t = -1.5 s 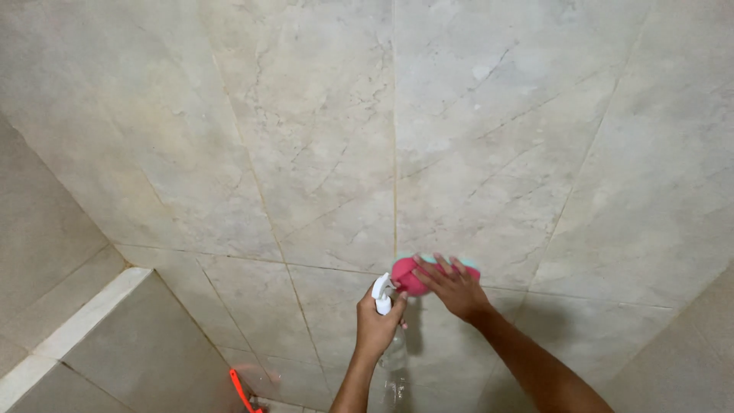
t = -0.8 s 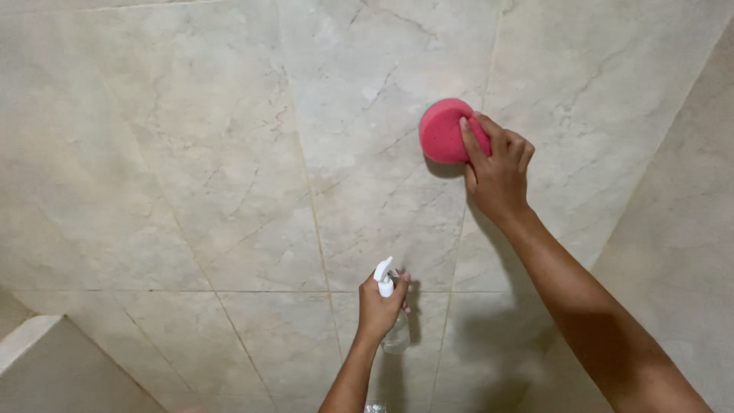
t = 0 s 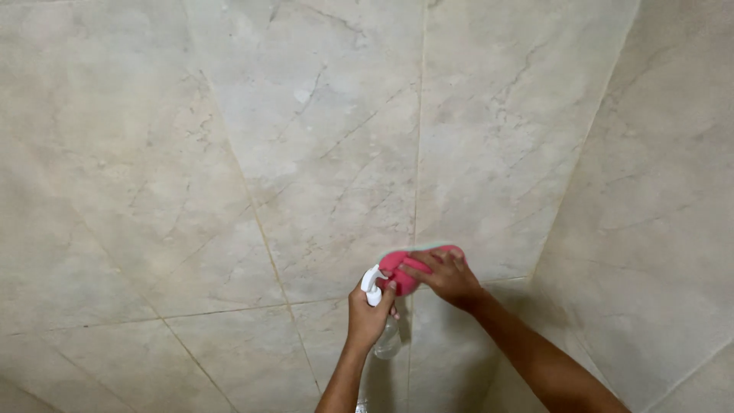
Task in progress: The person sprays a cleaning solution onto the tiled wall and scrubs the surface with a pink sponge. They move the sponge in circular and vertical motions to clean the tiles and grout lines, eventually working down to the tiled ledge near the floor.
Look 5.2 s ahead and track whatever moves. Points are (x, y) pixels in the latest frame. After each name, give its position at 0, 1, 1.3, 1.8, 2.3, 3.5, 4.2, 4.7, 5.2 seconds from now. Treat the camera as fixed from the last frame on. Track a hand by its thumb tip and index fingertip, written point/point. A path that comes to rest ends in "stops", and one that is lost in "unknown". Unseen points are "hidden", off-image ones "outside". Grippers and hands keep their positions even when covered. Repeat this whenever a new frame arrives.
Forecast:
pink sponge with green underside: (419, 267) (469, 251) (492, 256) (534, 130) (497, 246) (382, 253) (334, 186) (313, 252) (300, 249)
clear spray bottle with white trigger: (382, 315) (431, 299) (450, 296) (470, 282) (463, 296) (324, 321) (275, 328) (249, 339) (234, 342)
left hand: (394, 283)/(392, 276) (446, 270)/(444, 267) (469, 269)/(466, 259) (490, 252)/(485, 250) (478, 269)/(474, 261) (335, 291)/(332, 283) (290, 297)/(289, 300) (263, 308)/(262, 299) (248, 312)/(248, 302)
right hand: (426, 278)/(404, 265) (469, 262)/(462, 246) (494, 265)/(477, 247) (538, 151)/(531, 113) (494, 259)/(487, 240) (380, 263)/(364, 246) (338, 203)/(318, 177) (309, 266)/(293, 247) (299, 262)/(284, 240)

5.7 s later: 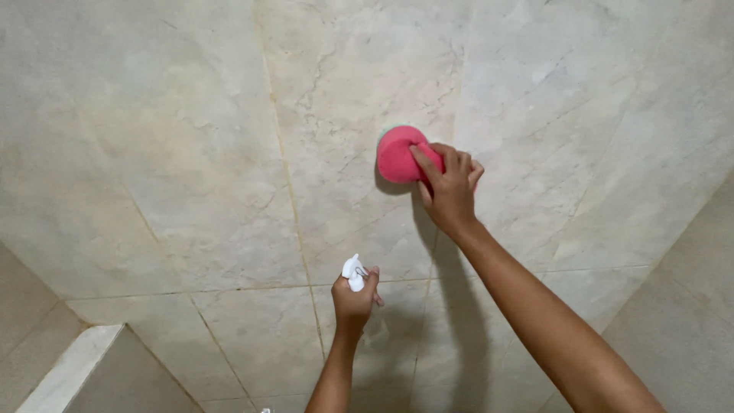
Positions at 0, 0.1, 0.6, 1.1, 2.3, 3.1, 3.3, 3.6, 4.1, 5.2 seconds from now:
pink sponge with green underside: (420, 158) (412, 177) (399, 265) (397, 162) (356, 167) (359, 270) (352, 233) (346, 159) (318, 243) (259, 203)
clear spray bottle with white trigger: (365, 303) (360, 305) (344, 306) (327, 313) (310, 332) (315, 334) (318, 332) (317, 321) (306, 321) (239, 326)
left hand: (376, 269)/(372, 276) (371, 271)/(368, 273) (352, 274)/(348, 265) (335, 275)/(330, 286) (318, 293)/(314, 299) (320, 298)/(311, 291) (321, 296)/(311, 289) (314, 282)/(315, 295) (301, 284)/(294, 283) (248, 288)/(246, 300)
right hand: (418, 182)/(413, 148) (410, 197)/(401, 169) (403, 275)/(383, 261) (397, 181)/(387, 150) (355, 187)/(341, 159) (359, 283)/(340, 269) (353, 241)/(332, 226) (350, 180)/(334, 148) (318, 256)/(296, 241) (263, 217)/(247, 194)

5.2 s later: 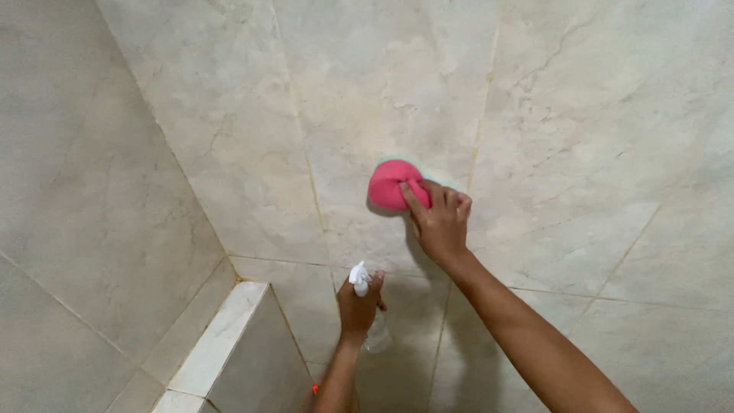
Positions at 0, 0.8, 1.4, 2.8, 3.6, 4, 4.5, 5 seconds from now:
pink sponge with green underside: (412, 192) (400, 272) (382, 250) (358, 228) (381, 272) (361, 231) (342, 175) (337, 177)
clear spray bottle with white trigger: (369, 309) (343, 303) (334, 304) (324, 312) (314, 315) stops
left hand: (380, 273)/(377, 284) (350, 271)/(348, 267) (344, 272)/(338, 266) (338, 278)/(332, 272) (325, 276)/(323, 292) (323, 279)/(318, 278) (330, 277)/(324, 271) (328, 275)/(324, 286)
right hand: (411, 207)/(403, 182) (405, 284)/(382, 266) (388, 259)/(364, 242) (361, 239)/(342, 221) (383, 284)/(362, 269) (366, 237)/(341, 221) (348, 184)/(323, 165) (337, 190)/(321, 170)

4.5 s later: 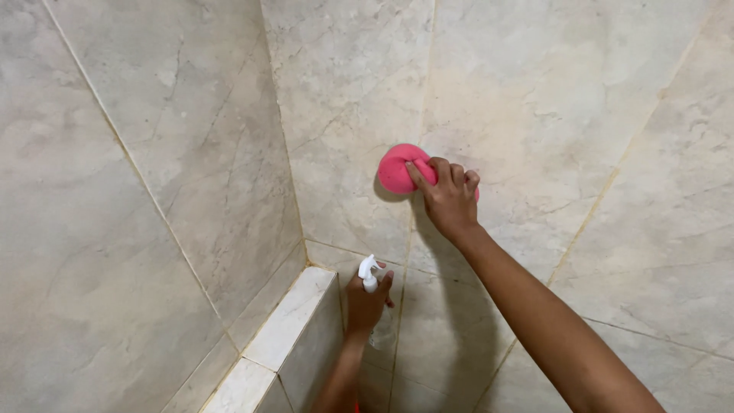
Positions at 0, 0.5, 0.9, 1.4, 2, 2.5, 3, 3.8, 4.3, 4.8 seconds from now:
pink sponge with green underside: (424, 176) (418, 178) (402, 242) (406, 249) (405, 229) (402, 164) (397, 172) (382, 267) (376, 256) (349, 163)
clear spray bottle with white trigger: (375, 303) (370, 306) (360, 303) (367, 285) (365, 293) (378, 300) (371, 307) (333, 293) (331, 295) (327, 293)
left hand: (391, 274)/(386, 268) (388, 273)/(381, 283) (373, 274)/(367, 271) (380, 256)/(374, 255) (378, 262)/(369, 258) (389, 266)/(380, 264) (382, 272)/(377, 280) (347, 264)/(345, 265) (344, 268)/(341, 264) (340, 266)/(336, 263)
right hand: (428, 185)/(409, 164) (414, 191)/(404, 169) (402, 252)/(387, 235) (405, 259)/(391, 244) (403, 236)/(388, 216) (399, 178)/(388, 152) (393, 188)/(379, 163) (378, 281)/(368, 266) (378, 265)/(358, 247) (354, 177)/(335, 155)

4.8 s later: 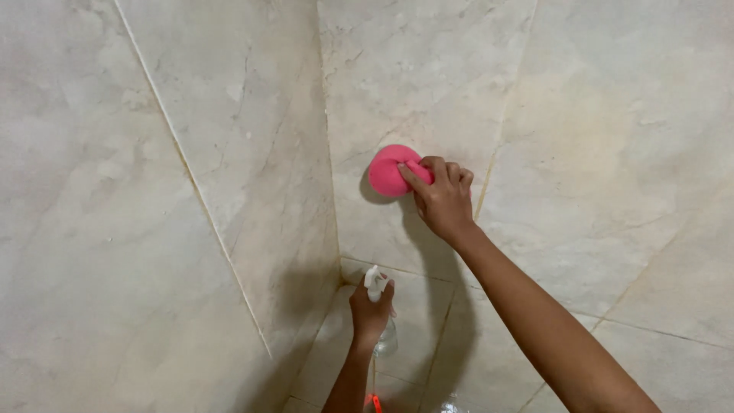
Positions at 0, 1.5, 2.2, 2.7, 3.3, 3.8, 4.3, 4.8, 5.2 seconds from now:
pink sponge with green underside: (414, 176) (401, 276) (384, 184) (385, 183) (383, 257) (388, 273) (380, 238) (377, 178) (380, 179)
clear spray bottle with white trigger: (381, 313) (364, 318) (359, 318) (360, 315) (357, 327) (350, 322) (346, 323) (359, 328) (358, 334)
left hand: (392, 283)/(387, 280) (376, 284)/(373, 296) (368, 284)/(362, 279) (371, 282)/(365, 284) (364, 294)/(358, 288) (361, 287)/(355, 286) (360, 288)/(354, 294) (370, 294)/(361, 288) (373, 299)/(366, 308)
right hand: (418, 190)/(401, 167) (403, 290)/(384, 273) (392, 197)/(372, 177) (390, 195)/(377, 178) (384, 270)/(367, 253) (382, 286)/(371, 267) (385, 248)/(365, 231) (386, 189)/(366, 171) (385, 192)/(367, 175)

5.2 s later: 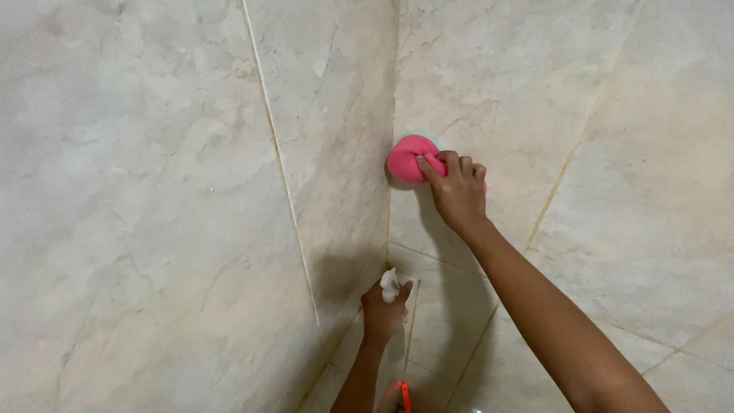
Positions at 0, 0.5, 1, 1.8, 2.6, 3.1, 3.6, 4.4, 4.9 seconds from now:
pink sponge with green underside: (432, 165) (433, 188) (450, 240) (406, 298) (390, 304) (417, 271) (418, 272) (389, 312) (389, 310)
clear spray bottle with white trigger: (392, 314) (387, 315) (403, 341) (413, 402) outside (414, 398) (420, 357) (422, 403) outside
left hand: (411, 284)/(402, 292) (400, 284)/(391, 281) (412, 305)/(403, 296) (403, 362)/(393, 359) (383, 374)/(375, 371) (404, 358)/(398, 358) (410, 322)/(409, 332) (399, 370)/(390, 370) (386, 378)/(398, 395)
right hand: (436, 179)/(420, 160) (436, 199)/(420, 180) (449, 247)/(436, 233) (412, 304)/(387, 298) (374, 339)/(370, 306) (405, 297)/(399, 270) (409, 297)/(400, 267) (380, 344)/(364, 315) (380, 339)/(365, 312)

